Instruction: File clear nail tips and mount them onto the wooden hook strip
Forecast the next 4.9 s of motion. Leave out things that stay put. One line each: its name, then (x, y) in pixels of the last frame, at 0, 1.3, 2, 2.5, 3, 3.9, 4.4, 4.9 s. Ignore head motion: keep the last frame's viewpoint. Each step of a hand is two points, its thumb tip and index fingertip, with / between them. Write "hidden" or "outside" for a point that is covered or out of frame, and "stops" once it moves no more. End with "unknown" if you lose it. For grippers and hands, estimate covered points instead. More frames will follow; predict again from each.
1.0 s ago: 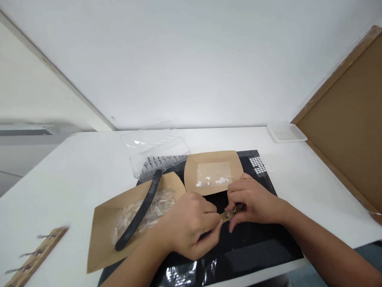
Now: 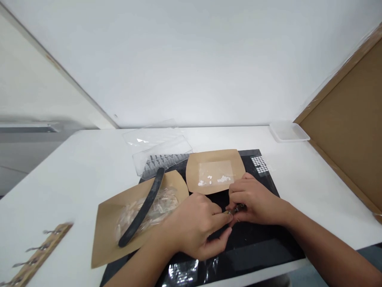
short wooden hook strip: (234, 211) (235, 211) (227, 216) (225, 217) (226, 217) (233, 212) stops
left hand: (227, 228)/(230, 228) (229, 222)/(225, 230) (210, 201)/(214, 214) (211, 202)/(214, 218) (213, 203)/(215, 219) (223, 210)/(217, 226) (158, 208)/(158, 208) (164, 210)/(158, 209)
right hand: (225, 224)/(233, 211) (229, 229)/(231, 211) (227, 225)/(233, 219) (225, 218)/(233, 221) (226, 219)/(236, 220) (225, 231)/(230, 217) (228, 202)/(230, 203) (235, 187)/(225, 177)

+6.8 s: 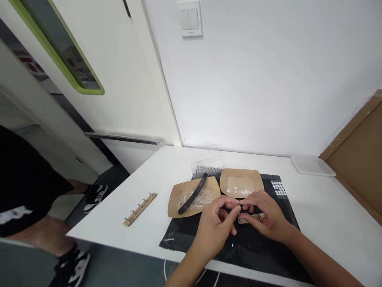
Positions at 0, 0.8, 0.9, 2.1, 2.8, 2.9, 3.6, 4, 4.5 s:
black curved nail file: (195, 195) (195, 195) (195, 195) (200, 181) (242, 179) (241, 179) (238, 178) stops
clear nail tip: (241, 206) (243, 203) (243, 203) (253, 186) (252, 176) (250, 176) (243, 180) (244, 176) (243, 177)
left hand: (241, 207)/(240, 205) (246, 204)/(242, 208) (246, 203)/(243, 208) (200, 182)/(199, 186) (242, 185)/(241, 186) (241, 183)/(240, 189) (239, 182)/(237, 194) stops
right hand: (243, 215)/(241, 205) (244, 206)/(242, 197) (245, 206)/(242, 198) (255, 186)/(253, 187) (254, 180)/(251, 178) (252, 179)/(250, 180) (244, 177)/(246, 184) stops

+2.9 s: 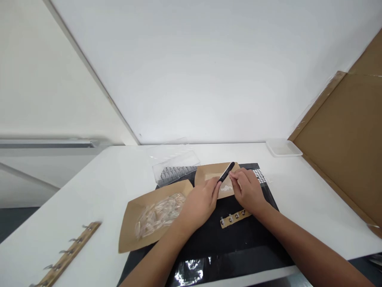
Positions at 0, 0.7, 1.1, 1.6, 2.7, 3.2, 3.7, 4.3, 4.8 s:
black curved nail file: (219, 182) (215, 181) (216, 181) (216, 180) (215, 179) (214, 178) (213, 173) (213, 173) (219, 176)
clear nail tip: (230, 174) (222, 179) (222, 174) (222, 175) (221, 172) (222, 175) (231, 171) (222, 181) (222, 185)
left hand: (220, 184)/(220, 189) (217, 183)/(216, 197) (217, 184)/(219, 195) (217, 183)/(218, 196) (216, 184)/(217, 196) (216, 182)/(217, 195) (212, 179)/(216, 170) (212, 183)/(220, 181) (216, 186)/(221, 188)
right hand: (232, 177)/(230, 178) (223, 175)/(226, 182) (225, 173)/(229, 181) (224, 173)/(228, 181) (225, 172)/(227, 180) (225, 174)/(227, 180) (233, 170)/(236, 177) (223, 180)/(226, 187) (221, 185)/(220, 188)

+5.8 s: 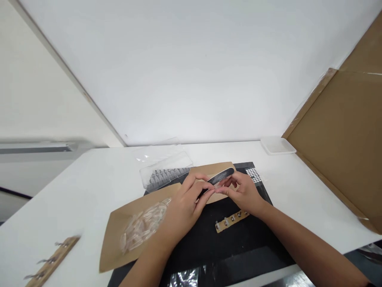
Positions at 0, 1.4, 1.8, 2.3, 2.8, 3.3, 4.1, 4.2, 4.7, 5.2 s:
clear nail tip: (215, 190) (218, 187) (219, 187) (222, 182) (224, 178) (224, 181) (221, 177) (217, 187) stops
left hand: (210, 190)/(213, 190) (210, 192)/(215, 189) (212, 191)/(216, 191) (215, 189)/(216, 182) (216, 190)/(217, 185) (217, 189)/(217, 185) (215, 189)/(221, 189) (214, 189)/(220, 193) stops
right hand: (214, 190)/(219, 187) (217, 187)/(215, 189) (221, 186)/(225, 188) (227, 182)/(226, 183) (227, 178)/(229, 182) (226, 180)/(225, 183) (225, 178)/(226, 186) (222, 182)/(224, 189) (221, 180)/(223, 188) (220, 184)/(222, 192)

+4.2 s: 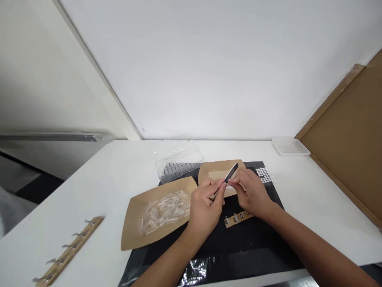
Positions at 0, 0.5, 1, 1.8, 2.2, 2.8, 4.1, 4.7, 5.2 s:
black curved nail file: (224, 182) (223, 180) (224, 179) (168, 193) (184, 202) stops
clear nail tip: (229, 182) (227, 181) (226, 184) (243, 173) (227, 200) (232, 200) (243, 213) (243, 213) hidden
left hand: (226, 183)/(231, 188) (225, 182)/(230, 191) (226, 183)/(231, 190) (169, 193)/(172, 188) (221, 201)/(218, 197) (240, 202)/(231, 200) (239, 220)/(240, 215) (239, 221)/(245, 215) (240, 220)/(245, 220)
right hand: (234, 178)/(236, 185) (233, 176)/(235, 183) (231, 179)/(234, 187) (245, 174)/(245, 174) (229, 202)/(233, 198) (228, 212)/(237, 205) (243, 226)/(244, 210) (242, 225)/(244, 212) (242, 227)/(245, 214)

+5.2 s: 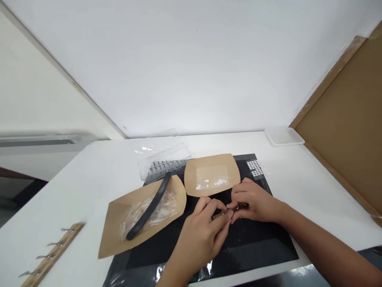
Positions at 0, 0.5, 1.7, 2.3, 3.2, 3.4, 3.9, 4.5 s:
left hand: (227, 219)/(232, 218) (229, 218)/(230, 223) (232, 218)/(234, 213) (234, 219)/(232, 210) (168, 205)/(169, 206) (169, 204)/(167, 210) (169, 203)/(165, 207) (170, 206)/(166, 210)
right hand: (229, 226)/(234, 211) (228, 223)/(235, 211) (232, 219)/(230, 206) (234, 216)/(229, 205) (235, 224)/(231, 206) (236, 223)/(232, 205) (235, 220)/(231, 202) (235, 220)/(232, 201)

